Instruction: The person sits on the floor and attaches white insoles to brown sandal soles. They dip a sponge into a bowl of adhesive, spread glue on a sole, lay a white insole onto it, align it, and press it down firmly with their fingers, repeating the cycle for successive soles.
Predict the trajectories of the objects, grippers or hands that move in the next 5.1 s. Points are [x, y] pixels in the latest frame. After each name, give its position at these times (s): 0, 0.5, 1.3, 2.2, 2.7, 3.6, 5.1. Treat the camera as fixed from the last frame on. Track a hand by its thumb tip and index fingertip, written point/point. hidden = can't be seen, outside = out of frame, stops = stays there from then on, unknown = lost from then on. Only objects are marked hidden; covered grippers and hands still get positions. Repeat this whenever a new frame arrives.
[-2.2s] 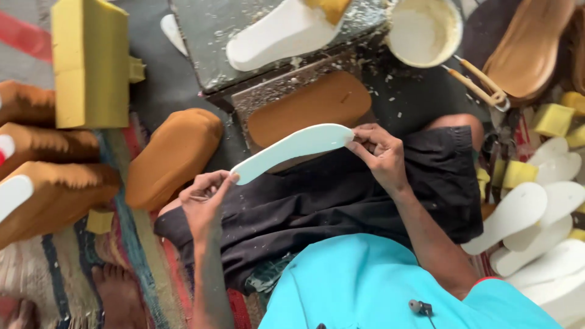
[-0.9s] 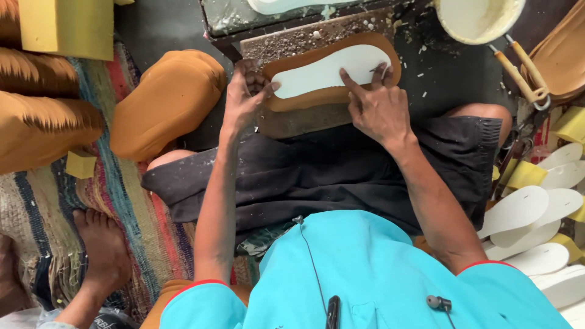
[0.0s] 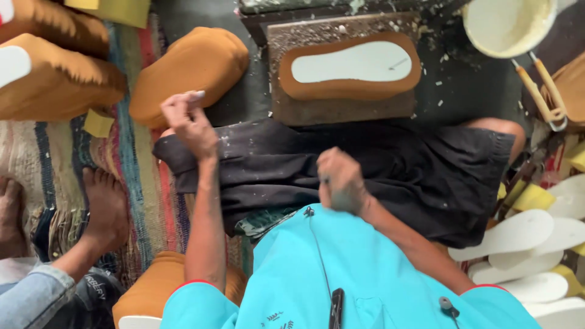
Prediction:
brown sole piece: [188, 73] [190, 80] [375, 38] [364, 57] [386, 44] stops
yellow glue sponge: outside outside outside outside outside outside [318, 8]
left hand: [193, 93]/[193, 91] [193, 64]/[186, 52] [291, 56]/[288, 44] [289, 62]/[281, 53] outside outside outside
right hand: [333, 175]/[329, 170] [363, 177]/[373, 159] [427, 47]/[423, 46] [406, 61]/[420, 59] [451, 7]/[474, 9] [512, 14]/outside [309, 43]/[309, 10]

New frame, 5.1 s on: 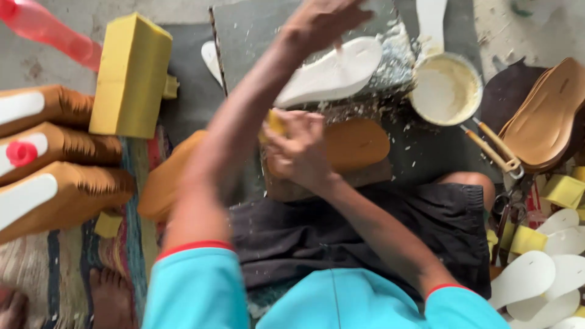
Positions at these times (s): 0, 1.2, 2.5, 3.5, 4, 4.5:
white insole: [327, 73] [299, 84] [320, 141] [321, 143] stops
yellow glue sponge: [275, 125] [376, 64] stops
left hand: [340, 46]/[367, 16] [253, 89]/[252, 83] [266, 155]/[245, 135] [275, 154]/[258, 142] [277, 153]/[261, 141] [279, 159]/[289, 135]
right hand: [275, 145]/[271, 124] [299, 126]/[292, 107] [375, 131]/[386, 117] [358, 151]/[355, 146] [333, 158]/[334, 142] [324, 164]/[334, 146]

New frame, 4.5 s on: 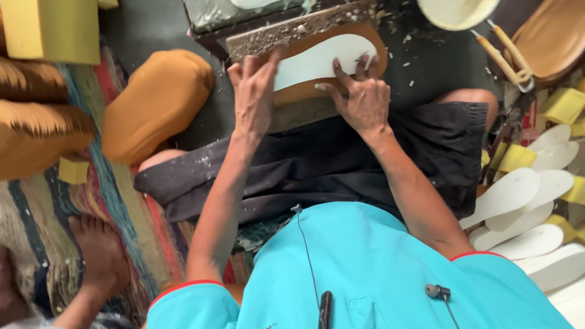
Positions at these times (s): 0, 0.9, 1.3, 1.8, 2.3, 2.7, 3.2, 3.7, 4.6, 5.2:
white insole: [320, 60] [312, 41] [312, 41] [312, 41] [312, 41] hidden hidden hidden hidden hidden
brown sole piece: [157, 105] [157, 105] [157, 105] [137, 82] [279, 120] [338, 37] [324, 28] [350, 54] stops
left hand: [268, 78]/[281, 43] [285, 190]/[296, 153] [268, 182]/[287, 143] [131, 59]/[121, 49] [249, 157]/[251, 111] [256, 56]/[248, 30] [247, 59]/[239, 50] [217, 24]/[198, 0] outside outside
right hand: [324, 84]/[337, 59] [406, 58]/[430, 50] [442, 56]/[441, 50] [447, 84]/[452, 77] [323, 117]/[314, 99] [381, 30]/[384, 19] [362, 36]/[372, 28] outside outside outside

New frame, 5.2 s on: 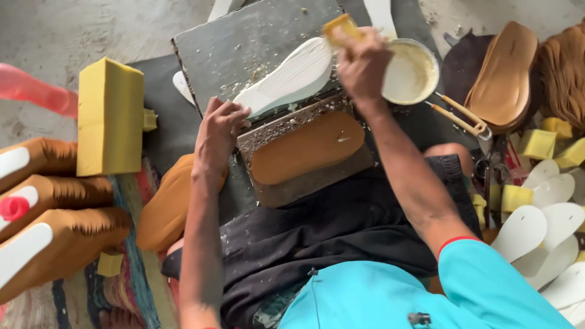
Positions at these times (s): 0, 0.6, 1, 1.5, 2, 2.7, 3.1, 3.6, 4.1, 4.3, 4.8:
white insole: [285, 80] [276, 105] [300, 82] [285, 91] [288, 94] [290, 163] [310, 153] [308, 154] [309, 153] [309, 152] [306, 147]
yellow glue sponge: [342, 32] [290, 87] [261, 135] [347, 75] [358, 80] stops
left hand: [237, 122]/[246, 111] [303, 55]/[310, 25] [296, 69]/[308, 41] [242, 134]/[246, 116] [254, 88]/[252, 85] [229, 177]/[210, 162] [261, 173]/[234, 157] [268, 170]/[251, 160] [270, 168]/[252, 159] [271, 169]/[254, 159] [226, 173]/[221, 165]
right hand: [333, 46]/[329, 43] [305, 90]/[302, 73] [279, 155]/[271, 136] [343, 93]/[342, 73] [323, 122]/[319, 109] [346, 144]/[345, 131] [358, 140]/[372, 122] [348, 148]/[353, 144] [337, 163]/[319, 146] [336, 164]/[319, 148] [364, 155]/[356, 145]

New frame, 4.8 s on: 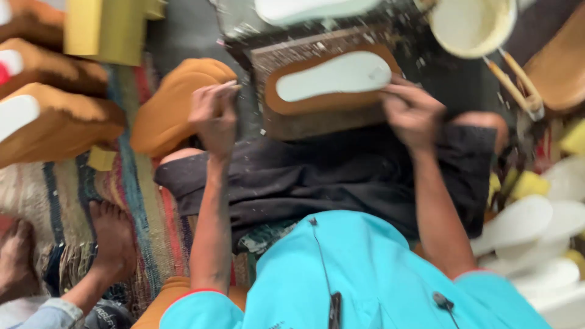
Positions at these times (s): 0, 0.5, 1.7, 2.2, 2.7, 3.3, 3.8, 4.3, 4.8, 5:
white insole: [311, 7] [311, 7] [311, 7] [311, 7] [326, 4] outside outside outside outside outside
brown sole piece: [175, 106] [185, 105] [347, 80] [342, 72] [340, 89] stops
yellow glue sponge: outside outside outside outside outside [522, 44] outside outside outside outside
left hand: [234, 88]/[230, 77] [189, 88]/[181, 78] [276, 91]/[276, 78] [278, 83]/[274, 76] [270, 53]/[260, 21] [354, 30]/outside [304, 53]/outside [271, 30]/[281, 12] [267, 34]/[277, 23] outside
right hand: [397, 101]/[391, 87] [400, 122]/[411, 111] [396, 75]/[397, 68] [419, 78]/[430, 76] outside [509, 63]/[533, 45] [493, 15]/outside outside outside outside

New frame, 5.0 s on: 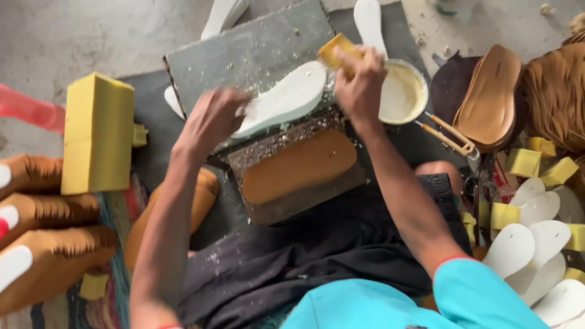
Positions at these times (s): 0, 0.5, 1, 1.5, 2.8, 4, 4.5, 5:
white insole: [283, 99] [304, 95] [279, 100] [279, 102] [312, 151] [305, 167] stops
yellow glue sponge: [338, 52] [255, 147] [331, 90] [322, 59] [321, 81] hidden hidden hidden
left hand: [253, 108]/[253, 101] [300, 81]/[318, 44] [236, 134]/[238, 121] [236, 133]/[239, 126] [255, 182]/[246, 175] [266, 183]/[251, 174] [259, 180]/[256, 155] [177, 191]/[163, 181]
right hand: [338, 74]/[335, 54] [260, 163]/[256, 145] [330, 108]/[317, 89] [317, 81]/[317, 66] [359, 148]/[373, 147] [334, 181]/[313, 164] [341, 183]/[330, 173] [331, 275]/[324, 266]

